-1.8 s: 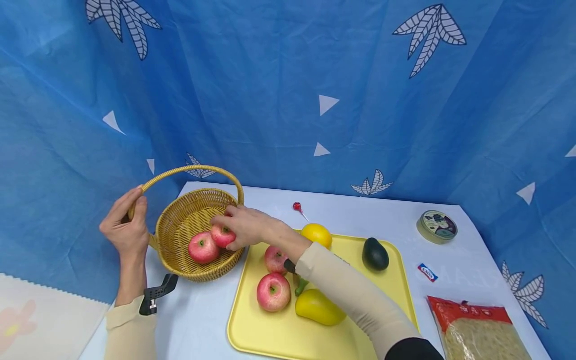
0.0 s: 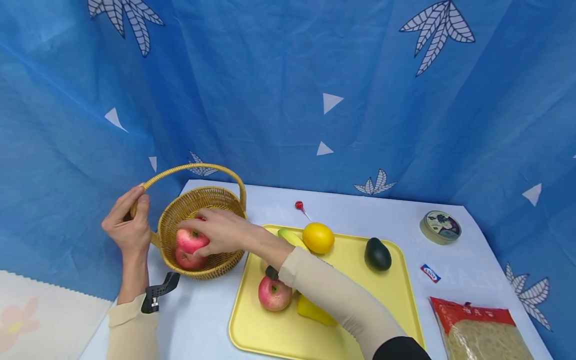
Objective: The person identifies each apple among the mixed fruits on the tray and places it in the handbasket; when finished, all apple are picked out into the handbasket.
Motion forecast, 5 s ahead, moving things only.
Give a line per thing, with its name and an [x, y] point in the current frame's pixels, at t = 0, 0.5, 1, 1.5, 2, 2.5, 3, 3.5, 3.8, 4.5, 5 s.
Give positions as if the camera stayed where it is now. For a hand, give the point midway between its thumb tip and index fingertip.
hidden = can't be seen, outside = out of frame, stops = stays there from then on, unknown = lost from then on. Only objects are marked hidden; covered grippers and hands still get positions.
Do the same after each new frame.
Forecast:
red apple: [192, 239] [191, 234] [192, 230] [193, 225] [194, 220] stops
red apple: [188, 259] [188, 259] [183, 247] [200, 225] [213, 218] [212, 235] [214, 235] [216, 230] [215, 226] [213, 222] [214, 222]
right hand: [182, 246] [181, 244] [173, 258] [192, 231] [204, 224] [205, 236] [207, 237] [209, 229] [212, 224] [210, 220] [211, 220]

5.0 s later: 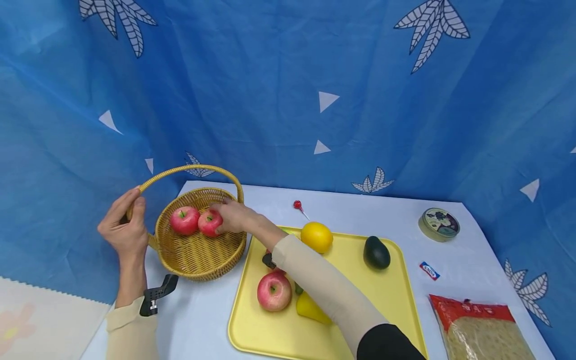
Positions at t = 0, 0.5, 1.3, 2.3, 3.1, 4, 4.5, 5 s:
right hand: [208, 221] [214, 222] [251, 257] [268, 298] stops

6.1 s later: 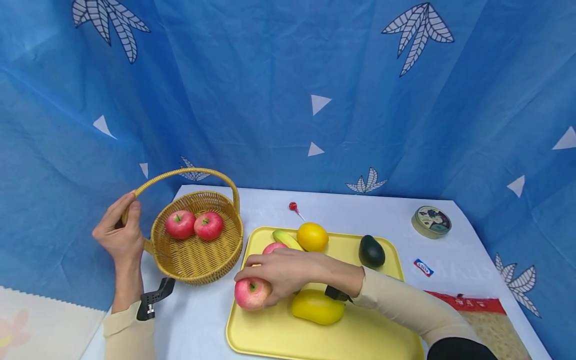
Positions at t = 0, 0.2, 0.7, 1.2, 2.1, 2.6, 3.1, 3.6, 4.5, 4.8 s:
pink-red apple: [252, 292] [249, 292] [244, 291] [244, 281] [237, 265] [227, 258] [219, 251] [215, 246] [208, 249] [207, 255]
right hand: [247, 299] [243, 299] [238, 297] [237, 288] [228, 271] [217, 262] [210, 256] [205, 250] [201, 252] [200, 258]

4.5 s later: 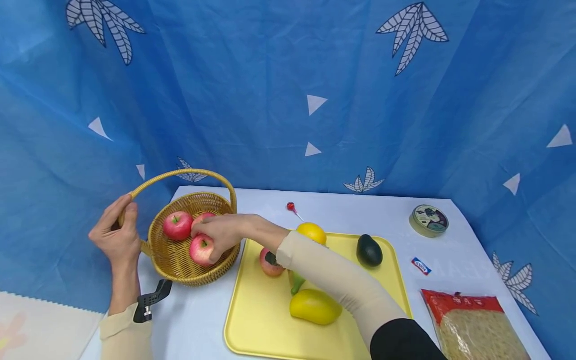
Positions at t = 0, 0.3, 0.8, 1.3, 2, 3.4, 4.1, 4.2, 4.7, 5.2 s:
pink-red apple: [204, 250] [203, 256] [205, 259] [203, 260] [194, 262] [189, 260] stops
right hand: [198, 253] [198, 259] [200, 262] [198, 262] [191, 261] [192, 254] [213, 260] [220, 263] [257, 263] [268, 260]

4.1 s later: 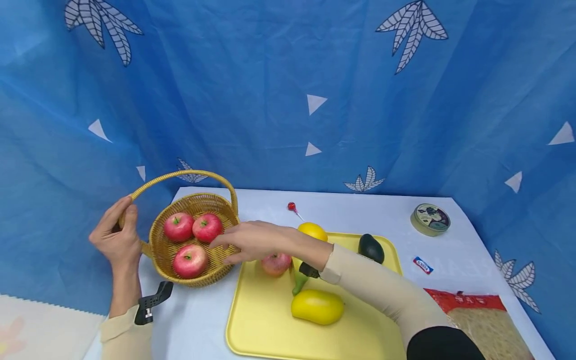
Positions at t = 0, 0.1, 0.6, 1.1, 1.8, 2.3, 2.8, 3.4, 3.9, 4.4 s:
right hand: [213, 261] [220, 264] [257, 263] [269, 261] stops

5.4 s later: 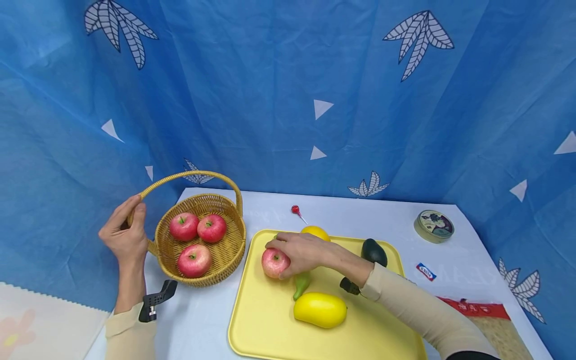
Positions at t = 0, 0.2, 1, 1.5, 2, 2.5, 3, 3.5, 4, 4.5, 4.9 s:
pale pink apple: [275, 262] [275, 261] [272, 257] [267, 251] [260, 248] [249, 247] [244, 243] [236, 240] [230, 240] [226, 237] [221, 240]
right hand: [271, 265] [270, 265] [267, 261] [260, 255] [254, 253] [243, 251] [237, 247] [230, 243] [224, 242] [220, 238] [214, 241]

